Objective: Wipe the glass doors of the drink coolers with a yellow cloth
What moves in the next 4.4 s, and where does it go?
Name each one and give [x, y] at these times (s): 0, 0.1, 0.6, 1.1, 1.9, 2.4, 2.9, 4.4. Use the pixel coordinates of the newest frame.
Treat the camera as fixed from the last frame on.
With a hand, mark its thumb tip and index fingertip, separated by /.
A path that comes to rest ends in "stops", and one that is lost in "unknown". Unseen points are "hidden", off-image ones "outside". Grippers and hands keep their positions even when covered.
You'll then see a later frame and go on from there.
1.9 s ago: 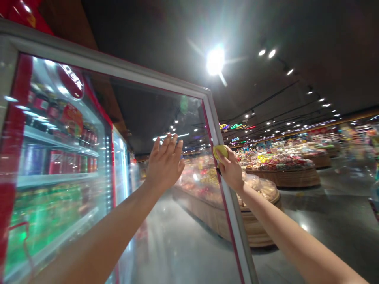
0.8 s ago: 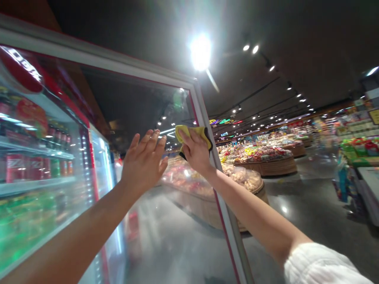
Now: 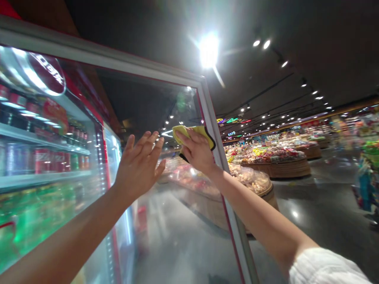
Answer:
yellow cloth with black trim: [194, 138] [203, 133] [200, 132] [182, 134] [177, 139] [150, 144] [137, 144] [40, 151]
glass cooler door with grey frame: [104, 189] [105, 193] [112, 209] [120, 220] [136, 229] [139, 228] [145, 227] [151, 228]
left hand: [164, 159]/[167, 138] [161, 160]/[164, 139] [144, 166]/[147, 143] [137, 174]/[138, 149] [102, 195]/[105, 168] [60, 209]/[63, 177] [37, 224]/[41, 190] outside
right hand: [184, 141]/[177, 128] [190, 136]/[185, 123] [187, 134]/[185, 121] [168, 138]/[164, 124] [162, 143]/[153, 129] [127, 158]/[117, 141] [111, 156]/[100, 137] outside

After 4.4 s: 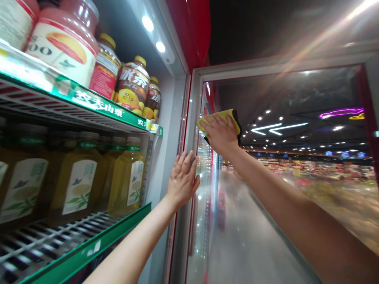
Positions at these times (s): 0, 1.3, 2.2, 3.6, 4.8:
yellow cloth with black trim: [220, 125] [202, 130] [196, 166] [198, 136] [213, 168]
glass cooler door with grey frame: [278, 197] [272, 196] [287, 202] [288, 200] [285, 203]
left hand: [196, 175]/[199, 158] [192, 176]/[187, 155] [207, 171]/[204, 153] [210, 150]/[203, 132] [228, 188]/[230, 164]
right hand: [208, 134]/[200, 125] [192, 143]/[183, 139] [216, 146]/[206, 133] [282, 180]/[269, 166] [309, 186]/[297, 174]

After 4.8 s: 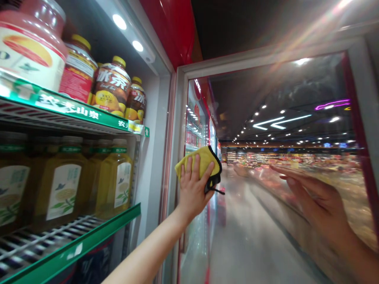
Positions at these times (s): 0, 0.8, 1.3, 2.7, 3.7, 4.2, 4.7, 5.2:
yellow cloth with black trim: [199, 166] [240, 178] [256, 180] [308, 163] [352, 169] [349, 181] [339, 169] [376, 151]
glass cooler door with grey frame: [264, 197] [254, 196] [243, 191] [253, 176] [265, 169] [268, 168] [267, 170] [295, 167]
left hand: [214, 185]/[215, 162] [253, 206]/[262, 180] [269, 208]/[282, 183] [328, 194]/[345, 166] outside outside [371, 199]/outside outside
right hand: [285, 180]/[274, 169] [290, 178]/[277, 163] [314, 190]/[293, 166] outside/[355, 174] outside outside outside outside

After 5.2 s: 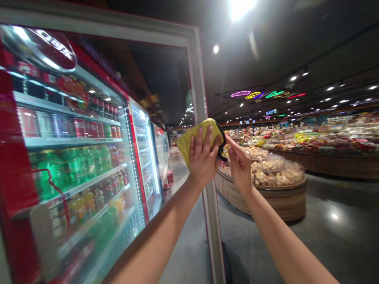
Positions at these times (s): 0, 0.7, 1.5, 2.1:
yellow cloth with black trim: [200, 141] [202, 171] [194, 178] [180, 181]
glass cooler door with grey frame: [115, 174] [120, 172] [115, 181] [116, 186]
left hand: [219, 157]/[220, 137] [221, 191]/[222, 178] [207, 197]/[208, 175] [198, 194]/[196, 172]
right hand: [230, 149]/[225, 138] [230, 177]/[216, 171] [224, 179]/[218, 168] [210, 180]/[208, 163]

